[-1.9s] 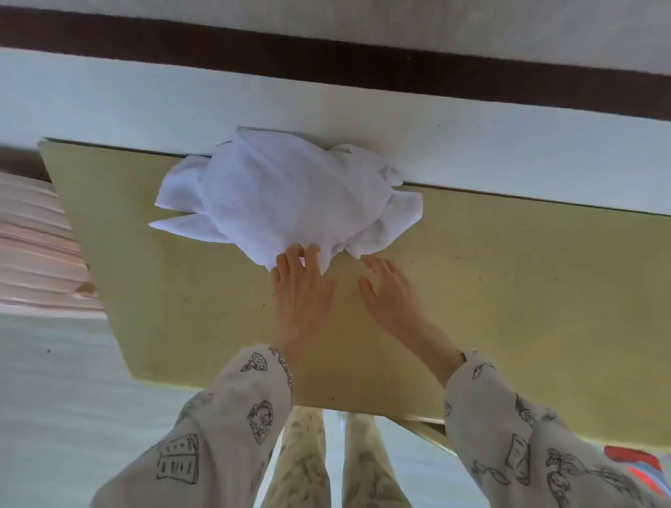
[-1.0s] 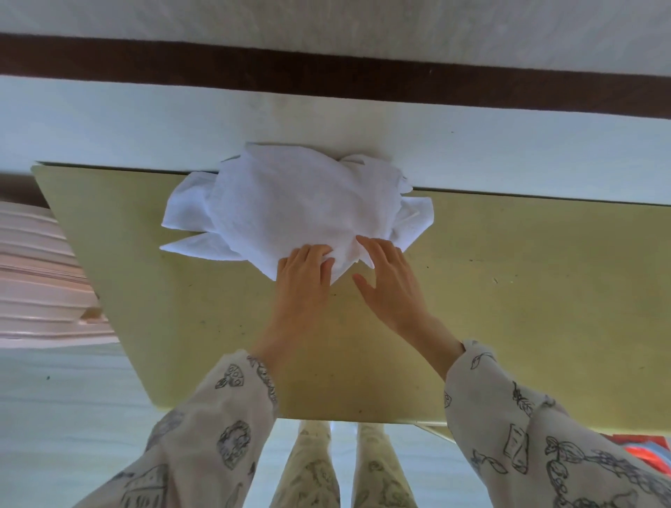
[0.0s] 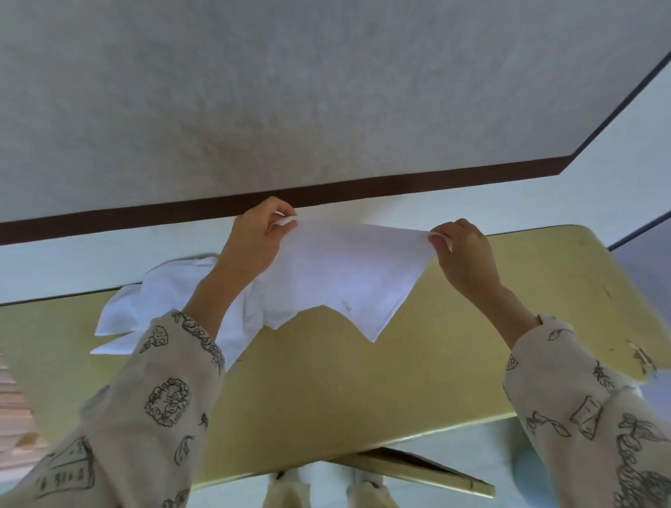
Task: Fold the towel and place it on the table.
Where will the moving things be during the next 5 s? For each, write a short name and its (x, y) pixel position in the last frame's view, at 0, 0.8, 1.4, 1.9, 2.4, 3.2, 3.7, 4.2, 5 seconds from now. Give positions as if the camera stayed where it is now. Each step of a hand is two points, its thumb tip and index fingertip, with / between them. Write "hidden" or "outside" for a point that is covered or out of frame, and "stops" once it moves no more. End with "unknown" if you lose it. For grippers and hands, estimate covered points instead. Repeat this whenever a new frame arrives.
small white towel: (344, 267) (407, 360) (399, 357) stops
left hand: (293, 215)/(292, 212) (355, 376)/(347, 390) (343, 335)/(347, 341) (338, 332)/(337, 335) (336, 332)/(338, 336) (366, 326)/(366, 326) (377, 326)/(378, 328) (372, 322)/(374, 322) (386, 356)/(376, 332)
right hand: (438, 233)/(435, 234) (482, 367)/(479, 368) (446, 322)/(445, 326) (443, 319)/(447, 327) (446, 313)/(443, 317) (413, 319)/(409, 318) (399, 323)/(398, 326) (400, 318)/(398, 321) (406, 348)/(409, 324)

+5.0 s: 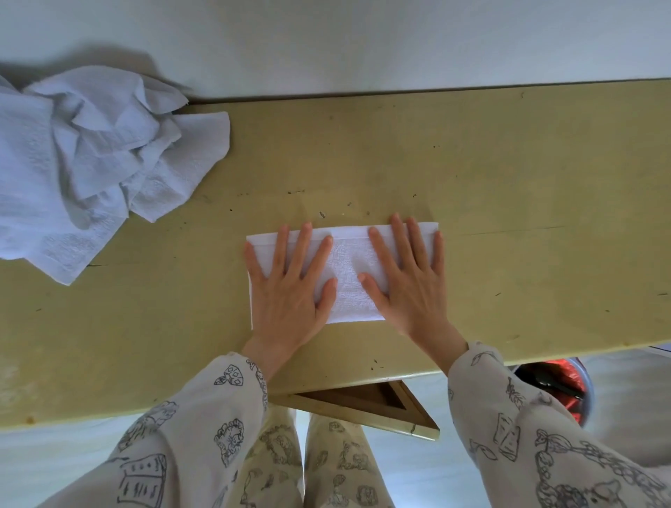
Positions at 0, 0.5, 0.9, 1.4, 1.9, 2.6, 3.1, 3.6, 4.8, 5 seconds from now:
small white towel: (345, 274) (337, 276) (346, 277) (345, 278) (338, 274) (385, 266) (386, 270) (386, 271) (375, 288) (374, 287)
left hand: (329, 276)/(322, 238) (254, 261)/(245, 235) (265, 267)/(252, 268) (269, 269)/(256, 262) (263, 254)/(255, 245) (418, 270)/(412, 250) (365, 269)/(378, 247) (366, 282)/(378, 246) (347, 269)/(340, 247) (369, 249)/(349, 227)
right hand: (363, 267)/(376, 229) (344, 265)/(353, 226) (323, 274)/(333, 237) (321, 271)/(333, 235) (319, 262)/(330, 229) (429, 271)/(414, 276) (428, 264)/(420, 265) (428, 270)/(430, 263) (427, 274)/(424, 268) (414, 279)/(414, 274)

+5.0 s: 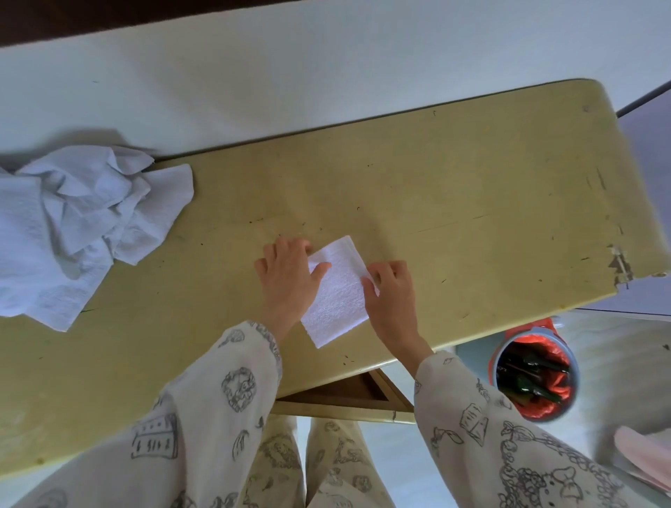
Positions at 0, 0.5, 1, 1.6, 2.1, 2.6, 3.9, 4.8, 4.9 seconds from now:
small white towel: (335, 291) (335, 315) (275, 328) outside outside hidden outside outside outside
left hand: (325, 259)/(307, 243) (335, 291)/(324, 284) (242, 339)/(245, 338) outside unknown
right hand: (368, 278)/(368, 274) (364, 288)/(366, 278) (276, 329)/(283, 314) outside unknown

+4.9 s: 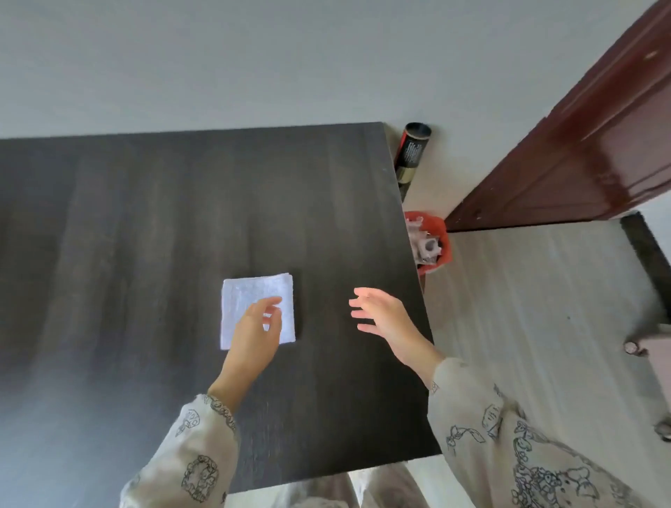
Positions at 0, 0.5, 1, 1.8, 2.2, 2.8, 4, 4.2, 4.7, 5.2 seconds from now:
left hand: (277, 309)/(282, 297) (652, 457)/(648, 445) outside outside outside outside outside outside outside outside
right hand: (358, 296)/(354, 290) outside outside outside outside outside unknown

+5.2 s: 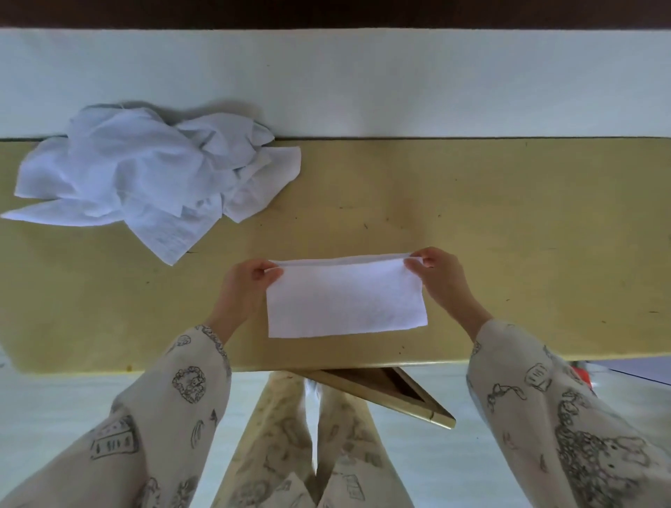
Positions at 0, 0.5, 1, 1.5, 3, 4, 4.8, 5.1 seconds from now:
small white towel: (346, 296) (345, 295) (345, 295) (344, 295) (349, 294) (340, 290) (339, 287) (331, 278)
left hand: (279, 269)/(280, 271) (277, 256)/(275, 264) (272, 260)/(268, 261) (269, 261)/(263, 259) (325, 259)/(335, 249) (313, 286)/(310, 258) (275, 281)/(265, 277) (274, 262)/(273, 253)
right hand: (408, 259)/(408, 257) (407, 252)/(405, 255) (411, 250)/(409, 253) (408, 253)/(404, 248) (373, 247)/(368, 245) (356, 286)/(367, 253) (325, 284)/(335, 255) (322, 276)/(330, 249)

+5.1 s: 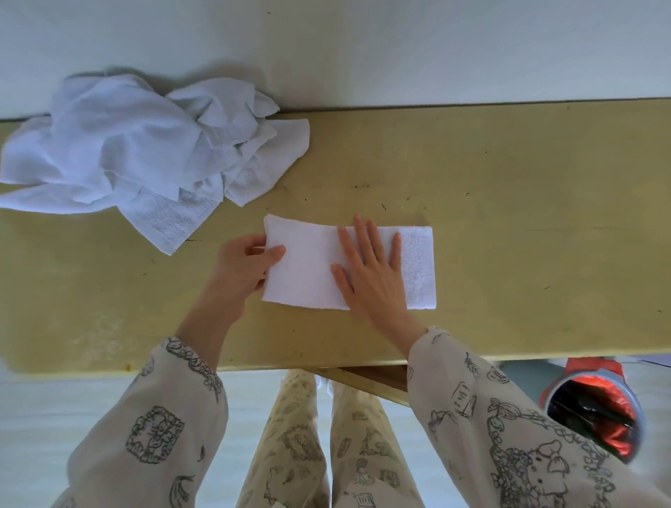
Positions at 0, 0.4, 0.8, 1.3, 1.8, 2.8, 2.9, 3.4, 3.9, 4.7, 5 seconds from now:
small white towel: (346, 266) (390, 263) (385, 260) (389, 262) stops
left hand: (283, 248)/(281, 238) (381, 249)/(377, 235) (405, 262)/(412, 250) (370, 267)/(370, 234) (367, 265)/(371, 224) (380, 285)/(380, 247) (380, 295)/(375, 246) (360, 289)/(372, 253) (347, 284)/(364, 250) (377, 219)/(358, 220) (357, 239)/(365, 228)
right hand: (337, 263)/(344, 234) (431, 269)/(418, 265) (425, 265)/(414, 268) (428, 262)/(427, 263) (431, 262)/(428, 262) (406, 258)/(418, 229) stops

